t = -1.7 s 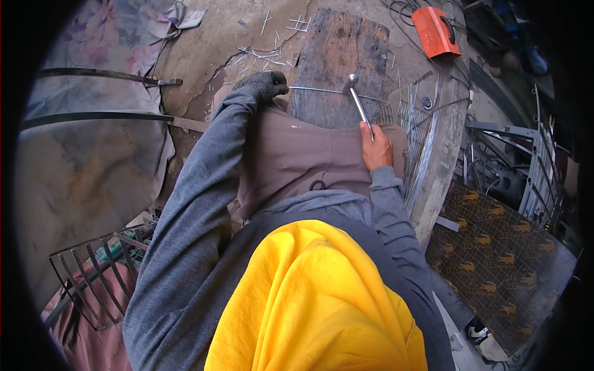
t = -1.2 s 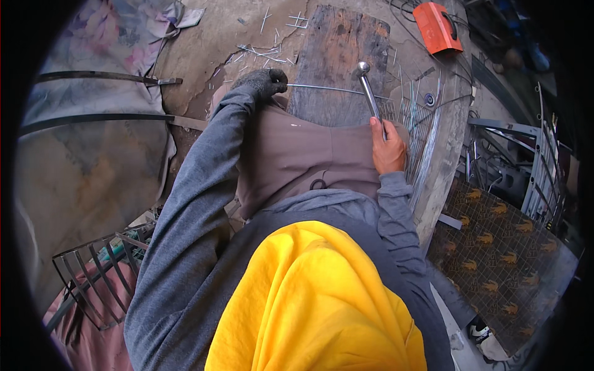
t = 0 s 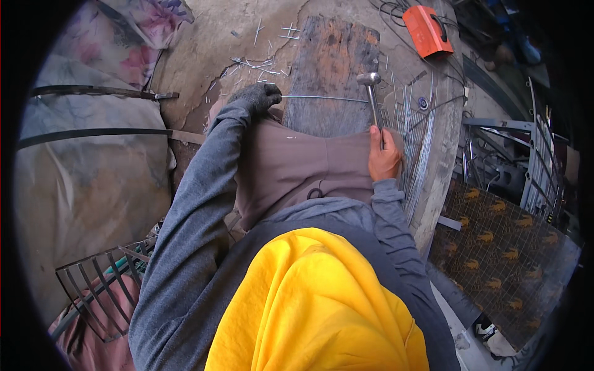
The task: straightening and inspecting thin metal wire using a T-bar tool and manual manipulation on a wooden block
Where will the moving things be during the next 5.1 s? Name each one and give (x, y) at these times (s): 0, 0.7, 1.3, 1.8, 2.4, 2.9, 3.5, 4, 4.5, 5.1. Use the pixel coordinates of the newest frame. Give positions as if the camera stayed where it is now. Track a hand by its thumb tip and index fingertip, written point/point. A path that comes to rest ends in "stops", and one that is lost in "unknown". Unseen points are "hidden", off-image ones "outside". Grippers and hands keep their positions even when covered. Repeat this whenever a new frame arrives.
thin metal wire: (322, 97) (327, 98) (323, 96) (324, 94) (318, 90) (318, 91) (316, 89) (295, 30) (349, 95) (340, 77)
left hand: (278, 100)/(278, 96) (278, 100)/(275, 96) (275, 100)/(273, 96) (275, 96)/(274, 93) (270, 92)/(265, 96) (268, 89)/(264, 95) (267, 88)/(266, 92) (293, 53)/(300, 52) (341, 89)/(359, 93) (328, 70)/(351, 69)
right hand: (373, 129)/(378, 130) (371, 129)/(375, 130) (380, 127)/(384, 128) (372, 127)/(376, 131) (376, 126)/(379, 129) (371, 123)/(375, 128) (376, 123)/(379, 134) (370, 133)/(371, 141) stops

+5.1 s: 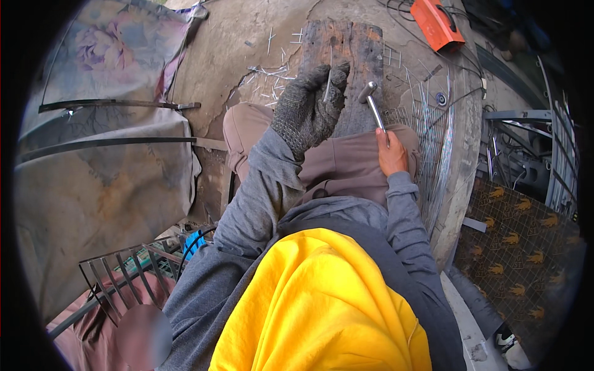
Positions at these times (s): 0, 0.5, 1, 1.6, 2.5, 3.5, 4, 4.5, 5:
thin metal wire: (329, 76) (308, 71) (316, 95) (320, 93) (318, 94) (317, 96) (307, 76) (309, 107) (327, 92)
steel T-bar hammer: (376, 112) (376, 112) (380, 113) (393, 93) (377, 103) (376, 102) (377, 119) (377, 111) (378, 110)
left hand: (317, 70)/(339, 66) (260, 75)/(264, 72) (263, 101)/(267, 97) (270, 101)/(270, 99) (268, 102)/(269, 99) (267, 104)/(269, 103) (261, 87)/(260, 82) (308, 114)/(312, 119) (320, 92)/(335, 91)
right hand: (379, 130)/(381, 137) (380, 130)/(383, 140) (383, 131)/(384, 139) (390, 120)/(400, 118) (379, 125)/(388, 126) (377, 123)/(385, 126) (382, 137)/(387, 147) (381, 131)/(383, 140) (383, 130)/(383, 140)

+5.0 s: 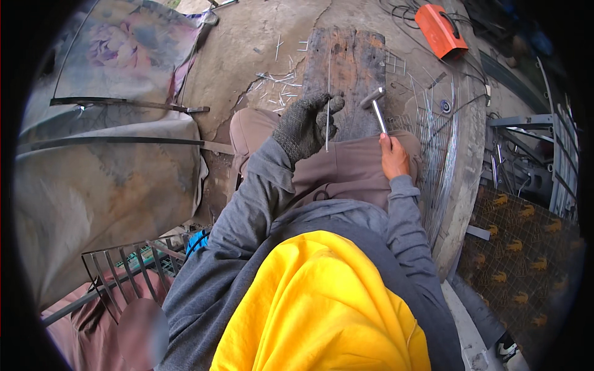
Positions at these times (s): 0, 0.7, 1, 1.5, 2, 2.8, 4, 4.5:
thin metal wire: (329, 97) (331, 73) (319, 44) (276, 51) (267, 117) (329, 149) (273, 153) (262, 83)
left hand: (321, 96)/(336, 96) (323, 64)/(340, 66) (337, 61)/(340, 57) (314, 58)/(322, 54) (308, 105)/(302, 100) (342, 192)/(336, 172) (295, 148)/(280, 131) (234, 82)/(241, 81)

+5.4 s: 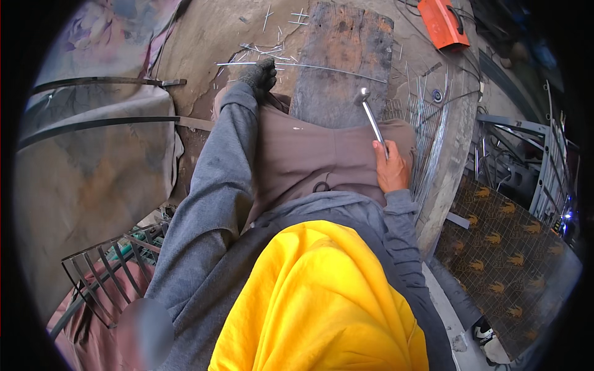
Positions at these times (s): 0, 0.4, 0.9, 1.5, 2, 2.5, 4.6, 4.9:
steel T-bar hammer: (372, 120) (349, 130) (347, 128) (348, 129) (379, 107) (390, 100) (368, 90) (372, 97)
left hand: (273, 58)/(272, 62) (274, 64)/(275, 67) (272, 65)/(274, 66) (272, 65)/(272, 68) (270, 67)/(271, 70) (271, 69)/(272, 71) (263, 71)/(264, 72) (271, 68)/(272, 73)
right hand: (376, 144)/(382, 146) (359, 150)/(371, 149) (359, 148)/(371, 149) (358, 148)/(371, 149) (382, 131)/(383, 137) (389, 119)/(391, 131) (368, 112)/(374, 125) (373, 119)/(378, 132)

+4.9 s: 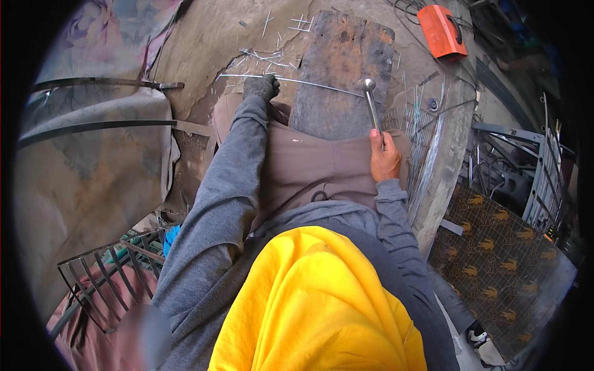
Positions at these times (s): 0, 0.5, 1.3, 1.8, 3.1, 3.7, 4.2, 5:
thin metal wire: (301, 82) (306, 82) (308, 82) (309, 82) (360, 119) (355, 147) (374, 158) (350, 145)
steel T-bar hammer: (373, 109) (365, 105) (352, 104) (353, 101) (363, 125) stops
left hand: (273, 75)/(274, 80) (279, 77)/(280, 80) (283, 74)/(284, 79) (283, 73)/(284, 78) (372, 122)/(361, 110) (359, 151)/(357, 133) (367, 176)/(362, 160) (355, 149)/(345, 134)
right hand: (374, 131)/(377, 144) (368, 124)/(374, 138) (357, 119)/(365, 135) (353, 120)/(360, 135) (369, 142)/(370, 150) (369, 142)/(371, 151) unknown

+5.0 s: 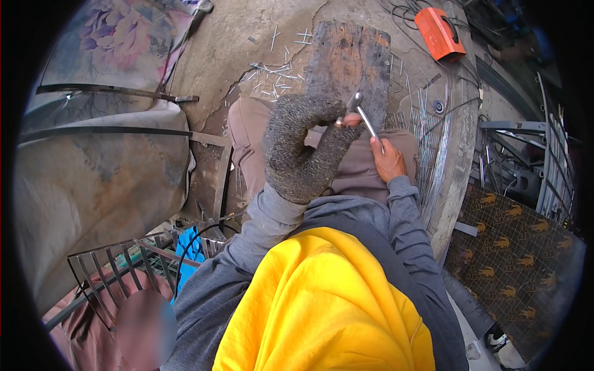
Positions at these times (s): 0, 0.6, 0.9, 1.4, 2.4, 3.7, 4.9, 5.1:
thin metal wire: (341, 121) (290, 81) (323, 93) (323, 95) (323, 95) (326, 96) (306, 92) (337, 101)
steel T-bar hammer: (368, 122) (381, 136) (381, 135) (380, 122) (363, 107) (353, 104) (368, 129) (369, 129)
left hand: (346, 125)/(334, 109) (274, 82)/(277, 81) (298, 90)/(300, 92) (296, 92)/(299, 93) (299, 92)/(300, 93) (302, 92)/(301, 93) (320, 90)/(310, 83) (342, 102)/(332, 93)
right hand: (373, 139)/(378, 149) (387, 154)/(393, 162) (388, 153)/(394, 162) (385, 142)/(390, 152) (367, 125)/(374, 137) (354, 123)/(363, 136) (375, 149)/(383, 160) (375, 148)/(382, 158)

